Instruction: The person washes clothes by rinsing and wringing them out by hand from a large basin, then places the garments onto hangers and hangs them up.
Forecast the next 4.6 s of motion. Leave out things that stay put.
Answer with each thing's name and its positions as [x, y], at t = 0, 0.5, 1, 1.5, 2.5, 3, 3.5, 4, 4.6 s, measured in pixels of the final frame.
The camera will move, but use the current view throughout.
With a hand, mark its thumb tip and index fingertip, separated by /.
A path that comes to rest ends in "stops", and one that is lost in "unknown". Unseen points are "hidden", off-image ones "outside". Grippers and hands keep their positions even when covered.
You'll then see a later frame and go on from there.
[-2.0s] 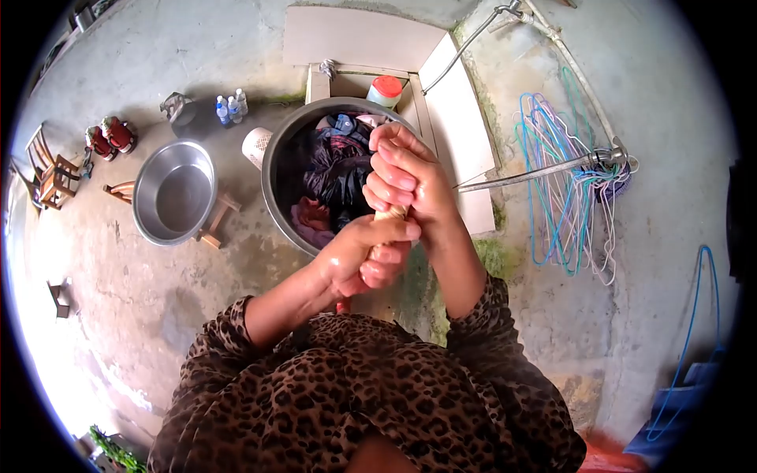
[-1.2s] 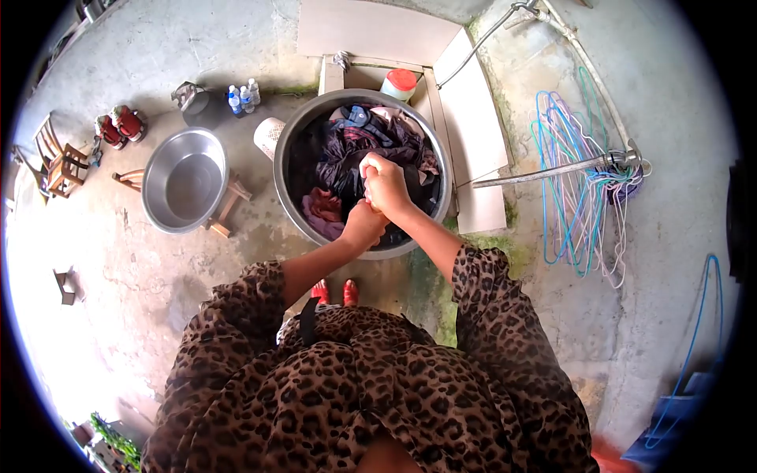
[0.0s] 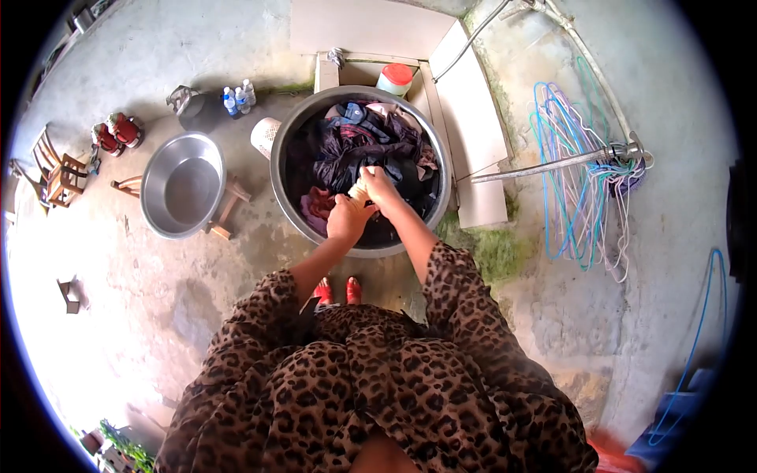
pale yellow underwear: [358, 192] [381, 182] [392, 162] [376, 191] [375, 182] [369, 207] [367, 194] [359, 161] [312, 260]
left hand: [372, 204]/[346, 202] [359, 192]/[382, 212] [346, 139]/[356, 140] [288, 96]/[304, 100] [290, 155]/[289, 154] [285, 145]/[283, 142] [298, 174]/[291, 161] [237, 138]/[232, 114] [226, 232]/[244, 217]
right hand: [362, 169]/[363, 176] [410, 167]/[402, 139] [434, 170]/[430, 154] [443, 192]/[435, 176] [457, 190]/[457, 188] [436, 195]/[435, 206] [445, 195]/[450, 191] [514, 170]/[505, 151] [411, 233]/[399, 229]

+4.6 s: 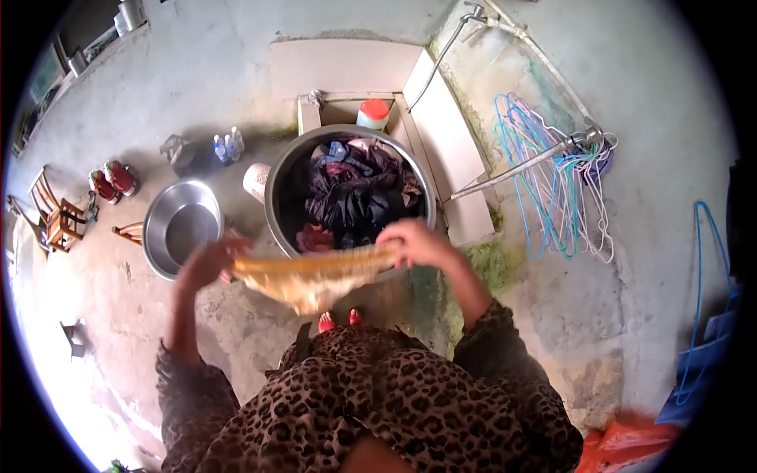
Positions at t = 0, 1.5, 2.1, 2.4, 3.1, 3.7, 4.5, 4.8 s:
pale yellow underwear: [310, 279] [361, 253] [409, 257] [436, 270] [459, 325] [431, 325] [420, 331] [424, 331]
left hand: [231, 260]/[246, 246] [287, 254]/[292, 236] [326, 213]/[347, 200] [346, 229]/[357, 221] [413, 307]/[427, 298] [430, 320]/[434, 306] [415, 324]/[418, 311] [416, 326]/[419, 314]
right hand: [396, 247]/[384, 245] [433, 259]/[425, 254] [489, 243]/[487, 245] [501, 261]/[498, 261] [517, 315]/[513, 308] [602, 180]/[600, 181] [598, 195]/[602, 185] [605, 190]/[605, 187]

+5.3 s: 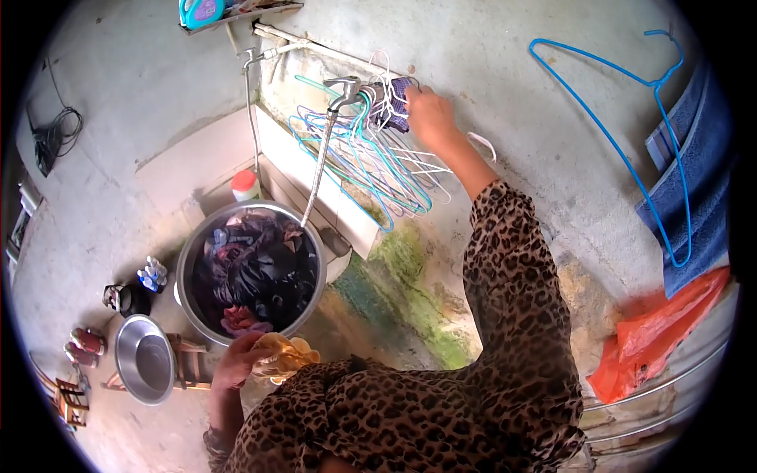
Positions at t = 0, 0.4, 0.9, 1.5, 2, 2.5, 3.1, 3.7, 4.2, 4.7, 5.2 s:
pale yellow underwear: [287, 356] [282, 351] [296, 345] [285, 356] [288, 350] [267, 314] [235, 296] [266, 316] [289, 295] [309, 295] [333, 279]
pink wire hanger: [423, 136] [428, 145] [428, 159] [397, 149] [435, 194] [403, 265] [286, 230] [289, 281] [296, 279] [306, 271] [331, 248]
left hand: [271, 351]/[274, 342] [272, 347]/[275, 338] [281, 341]/[283, 333] [273, 351]/[276, 342] [277, 346]/[279, 341] [251, 298]/[253, 291] [227, 266]/[229, 252] [206, 275]/[211, 267] [218, 268]/[222, 267] [234, 252]/[237, 249] [240, 239]/[233, 218]
right hand: [413, 108]/[413, 101] [442, 133]/[440, 124] [426, 135]/[422, 133] [382, 115]/[380, 113] [433, 160]/[439, 172] [435, 267]/[429, 261] [358, 288]/[337, 267] [343, 296]/[335, 286] [335, 284]/[330, 279] [332, 273]/[332, 270] [347, 233]/[343, 237]

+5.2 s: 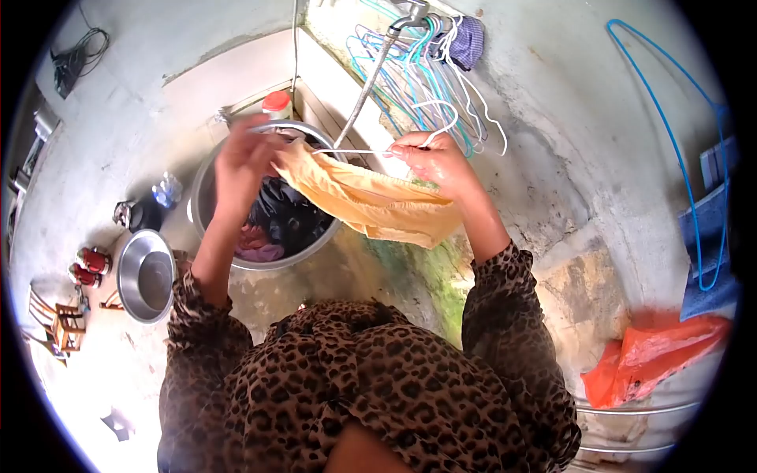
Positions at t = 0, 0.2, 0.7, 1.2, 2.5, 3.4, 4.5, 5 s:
pale yellow underwear: [369, 201] [357, 202] [321, 201] [318, 207] [319, 195] [337, 194] [414, 196] [490, 206]
pink wire hanger: [373, 166] [370, 167] [326, 161] [301, 164] [324, 160] [321, 154] [459, 135] [571, 190]
left hand: [271, 142]/[266, 118] [295, 155]/[288, 131] [260, 167]/[266, 150] [227, 182]/[229, 164] [233, 176]/[242, 154] [233, 163]/[233, 150] [359, 117]/[364, 105] [506, 128]/[512, 116]
right hand: [394, 152]/[388, 156] [383, 147]/[376, 153] [422, 171]/[440, 153] [414, 170]/[418, 165] [421, 193]/[424, 182] [447, 186]/[446, 183] [448, 272]/[441, 260] unknown

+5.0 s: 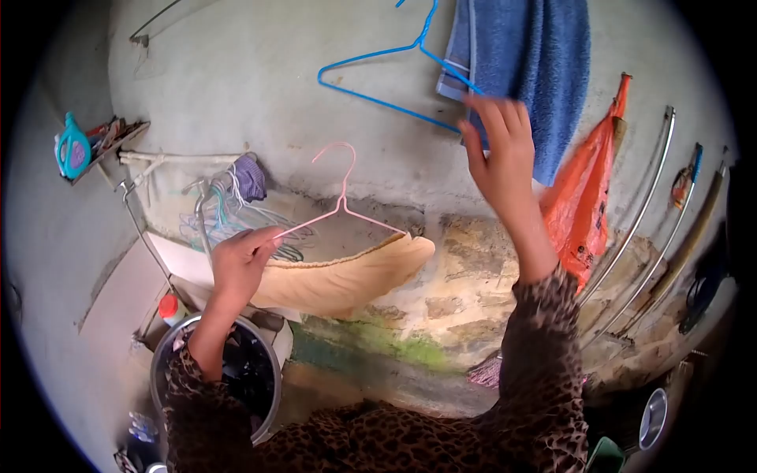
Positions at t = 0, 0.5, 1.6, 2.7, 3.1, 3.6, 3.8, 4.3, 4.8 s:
pale yellow underwear: [337, 278] [345, 252] [406, 161] [427, 153] stops
pink wire hanger: [341, 234] [349, 182] [420, 66] [418, 75] [418, 75] hidden hidden hidden hidden
large blue hanger: [412, 80] [441, 23] [558, 191] [374, 273] [282, 354] [259, 418] [232, 392] [195, 363] [194, 364]
left hand: [275, 240]/[273, 230] [277, 181]/[277, 171] [359, 55]/[364, 55] [349, 270]/[349, 263] [250, 352]/[248, 350] [219, 429]/[208, 420] [241, 448]/[233, 442] [254, 455]/[252, 453] [247, 452]/[246, 449]
right hand: [468, 125]/[472, 106] [482, 21]/[490, 27] [595, 228]/[587, 233] [418, 246]/[417, 236] [343, 326]/[343, 323] [284, 383]/[291, 391] [257, 372]/[260, 377] [202, 334]/[199, 327] [242, 423]/[237, 419]

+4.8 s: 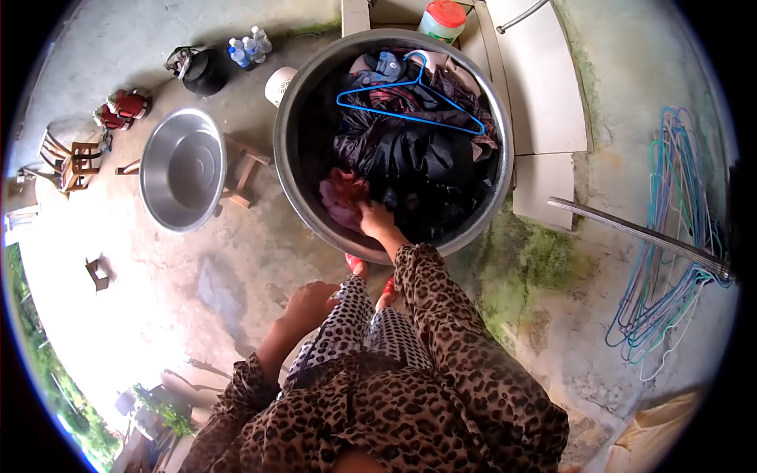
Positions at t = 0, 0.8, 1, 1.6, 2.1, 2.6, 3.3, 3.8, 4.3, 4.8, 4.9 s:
coral pink garment: [347, 190] [392, 192] [381, 193] [362, 198] [358, 184] [368, 196] [374, 213] [370, 198] [366, 184] [370, 194] [371, 191]
left hand: [337, 302]/[338, 290] [365, 168]/[377, 172] [350, 168]/[361, 171] [349, 176]/[366, 187] [349, 172]/[360, 179] [350, 176]/[360, 187] [358, 184]/[365, 190] [356, 183]/[365, 190] [360, 184]/[372, 178] [354, 200]/[343, 195] [352, 201]/[338, 197]
right hand: [362, 214]/[363, 199] [413, 175]/[408, 180] [408, 181]/[411, 165] [364, 201]/[366, 195] [366, 175]/[370, 179] [381, 196]/[386, 187] [385, 178]/[388, 181] [381, 195]/[387, 188] [370, 187]/[373, 193] [407, 200]/[401, 187] [396, 208]/[390, 190]

